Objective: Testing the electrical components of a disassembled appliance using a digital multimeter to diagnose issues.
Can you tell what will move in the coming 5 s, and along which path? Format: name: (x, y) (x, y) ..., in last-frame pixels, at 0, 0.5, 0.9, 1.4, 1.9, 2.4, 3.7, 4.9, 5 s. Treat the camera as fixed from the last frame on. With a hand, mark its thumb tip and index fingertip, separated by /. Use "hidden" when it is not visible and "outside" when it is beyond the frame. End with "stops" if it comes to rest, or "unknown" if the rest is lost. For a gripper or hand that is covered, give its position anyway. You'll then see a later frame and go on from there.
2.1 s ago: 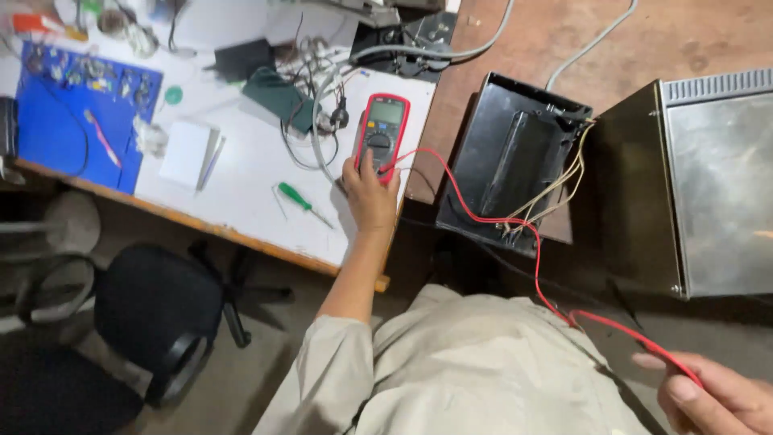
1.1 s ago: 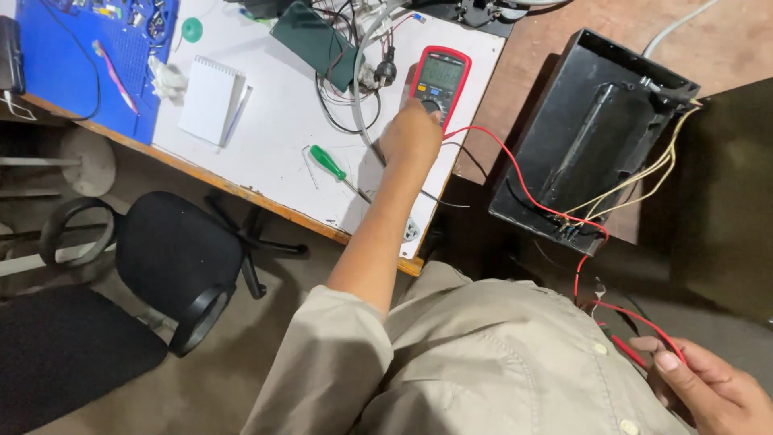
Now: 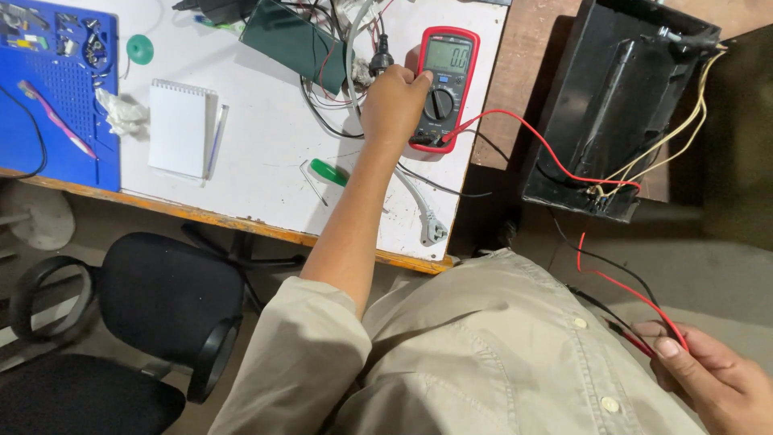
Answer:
red test probe with lead: (646, 349) (704, 362) outside outside (756, 347) outside (636, 250) (666, 251) (666, 252)
black test probe with lead: (616, 326) (634, 323) (699, 320) outside (636, 296) (486, 213) (473, 318) (420, 277) (420, 276)
left hand: (427, 72)/(416, 90) (456, 84)/(443, 78) outside (463, 396)/(468, 379) (640, 278)/(629, 256) (516, 218)/(528, 208) (500, 319)/(509, 304) (433, 266)/(428, 249) (434, 264)/(427, 247)
right hand: (661, 342)/(636, 328) (682, 366)/(657, 349) unknown

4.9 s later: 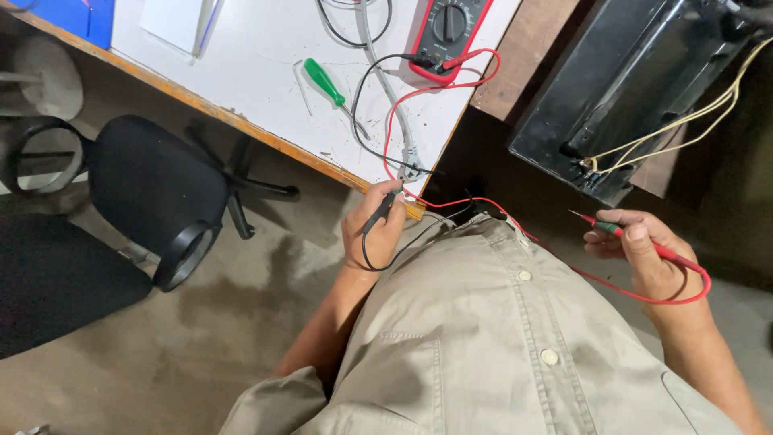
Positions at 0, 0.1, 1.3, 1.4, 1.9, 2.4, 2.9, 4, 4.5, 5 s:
red test probe with lead: (630, 237) (630, 238) (639, 217) (639, 217) (630, 220) (633, 216) (637, 214) (616, 194) (611, 197) (633, 217)
black test probe with lead: (382, 209) (382, 208) (390, 206) (389, 204) (389, 202) (387, 202) (388, 202) (395, 201) stops
left hand: (397, 201)/(398, 185) (398, 199)/(398, 182) (408, 192)/(410, 178) stops
right hand: (632, 225)/(600, 218) (631, 224)/(601, 217) (635, 207)/(626, 194) (634, 205)/(625, 192) (625, 206)/(613, 197) (625, 201)/(612, 193) (625, 201)/(613, 193) (603, 182)/(598, 170) (594, 188)/(590, 173) (617, 211)/(607, 193)

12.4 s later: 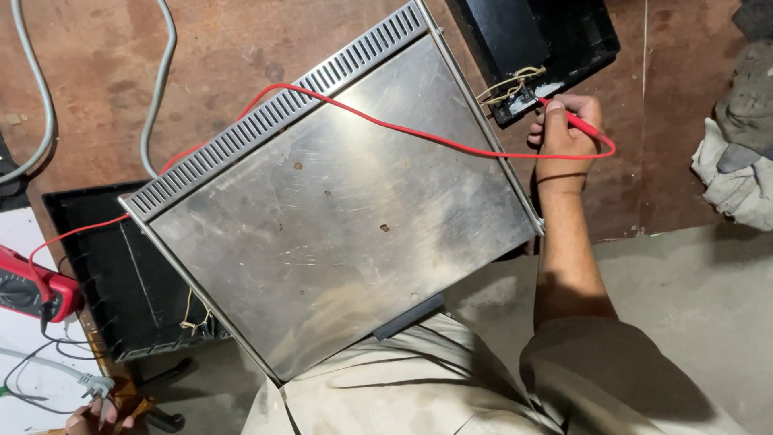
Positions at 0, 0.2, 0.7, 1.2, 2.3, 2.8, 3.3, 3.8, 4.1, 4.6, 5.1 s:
red test probe with lead: (568, 116) (566, 116) (564, 116) (558, 112) (597, 145) (548, 173) (499, 150) stops
black test probe with lead: (99, 413) (100, 413) (98, 411) (98, 410) hidden (60, 273) (157, 355) hidden hidden hidden hidden
left hand: (32, 417)/(60, 407) (69, 399)/(95, 392) (84, 404)/(109, 386) (99, 396)/(90, 396) (7, 427)/(32, 395) (94, 279)/(94, 266) (327, 206)/(335, 182) (497, 69)/(496, 77) (485, 76)/(484, 69) (536, 107)/(510, 96) (526, 97)/(503, 93)
right hand: (558, 105)/(556, 104) (554, 104)/(552, 105) (552, 104)/(549, 104) (548, 100)/(545, 95) (575, 114)/(569, 151) (542, 163)/(557, 153) (523, 161)/(515, 150) (531, 96)/(518, 114) (535, 88)/(527, 114) (529, 108)/(520, 121) (541, 79)/(523, 82)

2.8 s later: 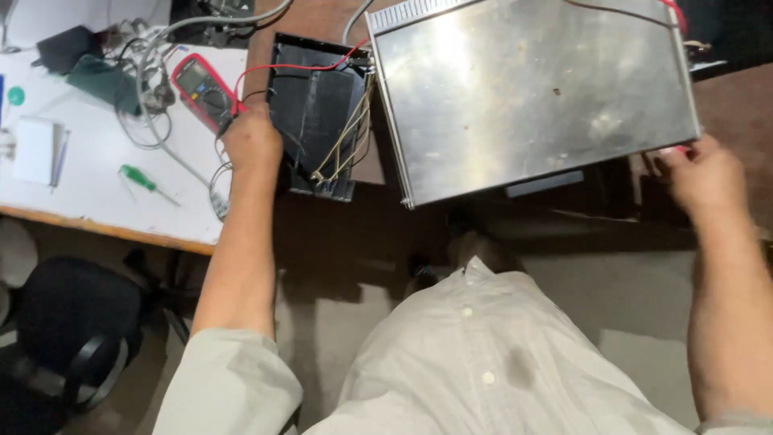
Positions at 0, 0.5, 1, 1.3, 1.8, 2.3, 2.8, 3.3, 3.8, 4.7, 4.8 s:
red test probe with lead: (676, 150) (644, 104) stops
black test probe with lead: (256, 99) outside hidden hidden hidden hidden hidden hidden hidden hidden hidden
left hand: (259, 128)/(263, 119) outside (650, 51)/(646, 60) (637, 55)/(638, 49) (682, 86)/(654, 79) (674, 76)/(645, 79) (647, 95)/(638, 80) (647, 80)/(646, 85) (662, 73)/(653, 82) (625, 59)/(620, 55) (626, 64)/(622, 62)
right hand: (665, 152)/(680, 150) (651, 138)/(642, 131) (675, 83)/(655, 102) (684, 73)/(667, 98) (668, 97)/(653, 110) (694, 62)/(673, 66) (695, 81)/(672, 72) (698, 80)/(669, 72) (699, 77)/(671, 69) (699, 78)/(710, 82) (704, 82)/(719, 83)

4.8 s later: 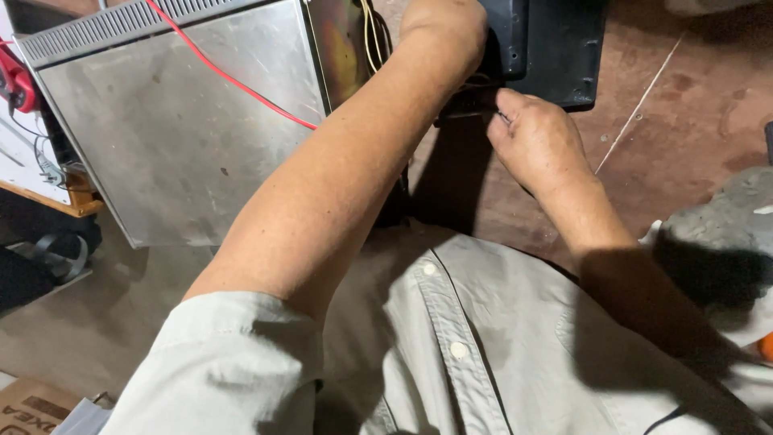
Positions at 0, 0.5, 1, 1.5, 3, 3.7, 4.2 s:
left hand: (461, 59)/(466, 51) (442, 88)/(449, 65) (456, 86)/(444, 90) (453, 93)/(443, 92) (443, 84)/(446, 89) (449, 88)/(455, 89) (385, 142)/(393, 105)
right hand: (503, 122)/(515, 129) (502, 123)/(514, 129) (476, 125)/(486, 111) (478, 121)/(489, 109) (481, 124)/(487, 106) stops

